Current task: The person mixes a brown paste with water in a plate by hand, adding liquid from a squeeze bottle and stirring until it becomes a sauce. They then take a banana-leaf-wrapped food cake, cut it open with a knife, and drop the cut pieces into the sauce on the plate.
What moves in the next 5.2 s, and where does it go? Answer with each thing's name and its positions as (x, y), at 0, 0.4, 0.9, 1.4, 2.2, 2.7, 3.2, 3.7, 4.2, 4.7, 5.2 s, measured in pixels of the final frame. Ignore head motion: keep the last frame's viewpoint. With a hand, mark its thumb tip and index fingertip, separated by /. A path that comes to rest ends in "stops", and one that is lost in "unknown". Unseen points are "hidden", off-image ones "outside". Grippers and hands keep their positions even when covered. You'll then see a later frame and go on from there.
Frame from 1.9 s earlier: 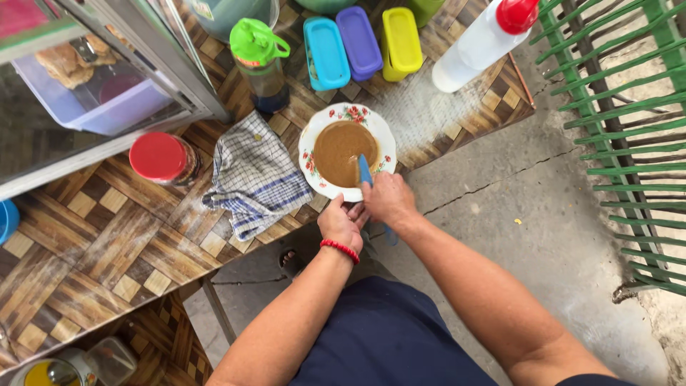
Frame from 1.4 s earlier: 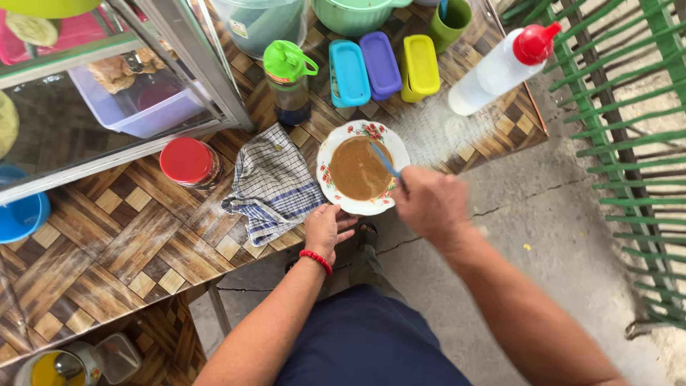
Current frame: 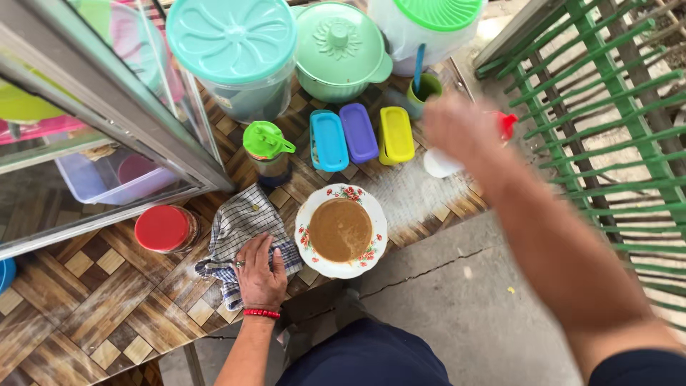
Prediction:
white floral plate: (341, 231) (341, 231) (341, 231) (341, 231) (341, 231) (341, 231) (341, 231) (341, 226) (323, 245) (263, 283) (252, 272)
blue plastic spoon: (400, 100) (429, 89) (421, 70) stops
checkered dish cloth: (247, 238) (247, 239) (246, 245) (277, 341) (103, 309) (251, 238) (330, 305) (448, 216) (419, 211) stops
jar with red lid: (167, 229) (167, 229) (167, 229) (167, 229) (167, 229) (167, 229) (167, 229) (167, 229) (167, 229) (171, 225) (326, 205)
left hand: (279, 252)/(272, 238) (281, 253)/(274, 240) (281, 253)/(265, 231) (285, 349)/(288, 329) (157, 294)/(138, 272) (283, 244)/(281, 219) (337, 321)/(343, 300) (304, 239)/(310, 237) (289, 258)/(296, 259) (233, 286)/(245, 286) (217, 272)/(226, 268)
right hand: (429, 124)/(435, 125) (444, 73)/(443, 72) (382, 227)/(377, 223) (348, 319)/(339, 304) (341, 339)/(337, 317) (339, 340)/(337, 319) (359, 317)/(350, 306) (446, 227)/(453, 214) (350, 208)/(346, 186) (173, 237)/(203, 188) (325, 205)/(355, 176)

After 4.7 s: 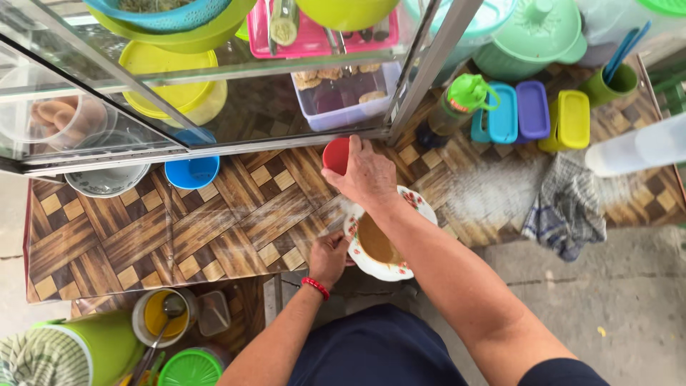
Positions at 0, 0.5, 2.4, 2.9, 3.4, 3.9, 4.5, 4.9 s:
white floral plate: (388, 236) (374, 226) (361, 219) stops
jar with red lid: (341, 159) (484, 173) hidden hidden hidden (491, 181) stops
banana-leaf-wrapped cake: hidden hidden hidden hidden outside (301, 211) (304, 216) (300, 202)
left hand: (349, 235)/(357, 238) (334, 220)/(340, 219) (263, 140)/(240, 101) (261, 140)/(236, 97) (260, 134)/(231, 91) (312, 198)/(311, 196) (307, 237)/(293, 206) (298, 232)/(283, 187)
right hand: (324, 174)/(357, 137) (468, 177)/(505, 155) unknown

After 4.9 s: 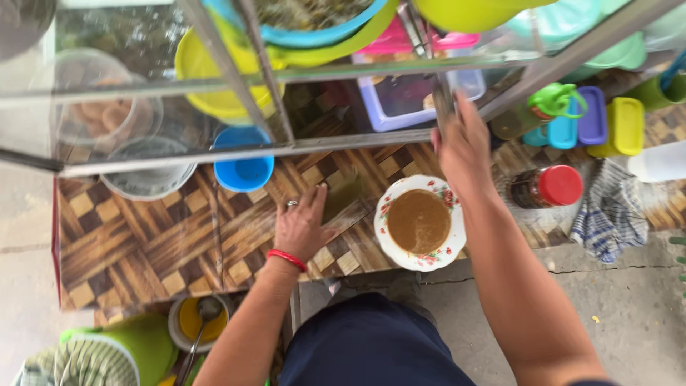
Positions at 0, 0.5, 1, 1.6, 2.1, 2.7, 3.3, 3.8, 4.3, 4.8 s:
banana-leaf-wrapped cake: (337, 200) (334, 211) (336, 211) (341, 207) (342, 206) (346, 210) (349, 204) (346, 197) (396, 227) (427, 217)
half of banana-leaf-wrapped cake: hidden hidden hidden hidden hidden hidden hidden (315, 221) (343, 195) (334, 92)
dark kitchen knife: (444, 107) (356, 222) (354, 233) (349, 230) (340, 218) (345, 228) (341, 222) (350, 227) (414, 212) (453, 202)
left hand: (334, 231)/(320, 185) (315, 238)/(311, 207) (318, 241)/(313, 209) (327, 233)/(324, 203) (327, 237)/(322, 205) (331, 237)/(321, 208) (325, 223)/(315, 212) (329, 225)/(318, 212) (352, 207)/(335, 176) (342, 98)/(309, 73)
right hand: (449, 110)/(448, 92) (373, 251)/(376, 230) (363, 261)/(366, 231) (359, 265)/(365, 252) (347, 247)/(355, 234) (357, 258)/(362, 242) (353, 252)/(355, 225) (349, 260)/(356, 236) (392, 250)/(399, 228) (422, 238)/(432, 212)

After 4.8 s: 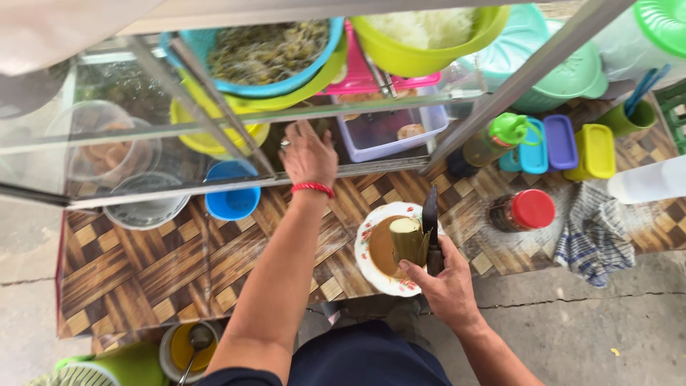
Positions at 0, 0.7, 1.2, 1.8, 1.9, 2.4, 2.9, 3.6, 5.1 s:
banana-leaf-wrapped cake: (407, 242) (416, 244) (436, 260) (434, 262) (436, 263) (440, 262) (414, 259) (428, 287) (417, 279)
half of banana-leaf-wrapped cake: (316, 129) hidden hidden (334, 145) (336, 133) (303, 118) stops
dark kitchen knife: (432, 227) (441, 231) (458, 247) (457, 247) (459, 249) (469, 248) (486, 259) (452, 280) (428, 294)
left hand: (328, 133)/(297, 112) (308, 117)/(300, 97) (315, 98)/(309, 75) (322, 166)/(321, 138) (316, 145)/(326, 120) (301, 127)/(314, 105) (414, 260)/(420, 237) (422, 277)/(434, 256) (408, 272)/(420, 252)
right hand: (403, 263)/(413, 238) (413, 266)/(425, 243) (434, 282)/(443, 262) (433, 285)/(440, 262) (435, 287)/(442, 264) (441, 287)/(452, 261) (441, 274)/(458, 254) (449, 287)/(459, 280) (426, 331)/(438, 294)

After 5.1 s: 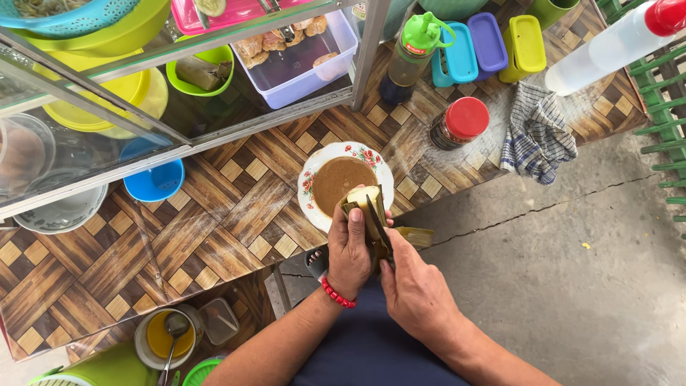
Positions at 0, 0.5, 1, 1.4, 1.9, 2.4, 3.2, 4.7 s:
banana-leaf-wrapped cake: (367, 217) (369, 219) (355, 216) (337, 225) (336, 225) (331, 216) (331, 217) (324, 212)
dark kitchen knife: (379, 228) (365, 229) (353, 230) (344, 231) (355, 221) (355, 217) (354, 212) (353, 209)
left hand: (355, 211)/(366, 190) (391, 225)/(379, 208) (374, 224)/(365, 208) (340, 227)/(341, 215) (343, 222)/(338, 213) (337, 211)/(329, 207) (338, 211)/(334, 203) (331, 209)/(326, 199)
right hand: (383, 264)/(388, 226) (381, 266)/(398, 214) (364, 260)/(379, 205) (356, 263)/(369, 208) (374, 255)/(366, 217) (373, 240)/(361, 206) (372, 237)/(359, 205) (372, 234)/(359, 203)

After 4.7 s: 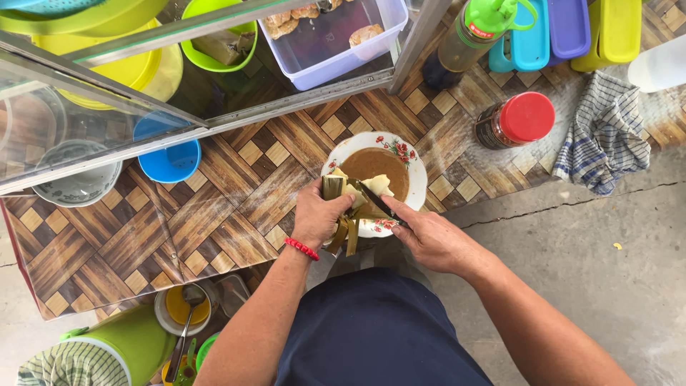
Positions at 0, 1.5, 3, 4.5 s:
banana-leaf-wrapped cake: (345, 199) (348, 202) (357, 222) (353, 218)
left hand: (353, 197)/(348, 184) (349, 201)/(343, 187) (358, 204)/(367, 205) (357, 213)/(364, 201)
right hand: (395, 231)/(384, 196) (400, 238)/(388, 205) (389, 242)/(381, 209) (395, 244)/(381, 211)

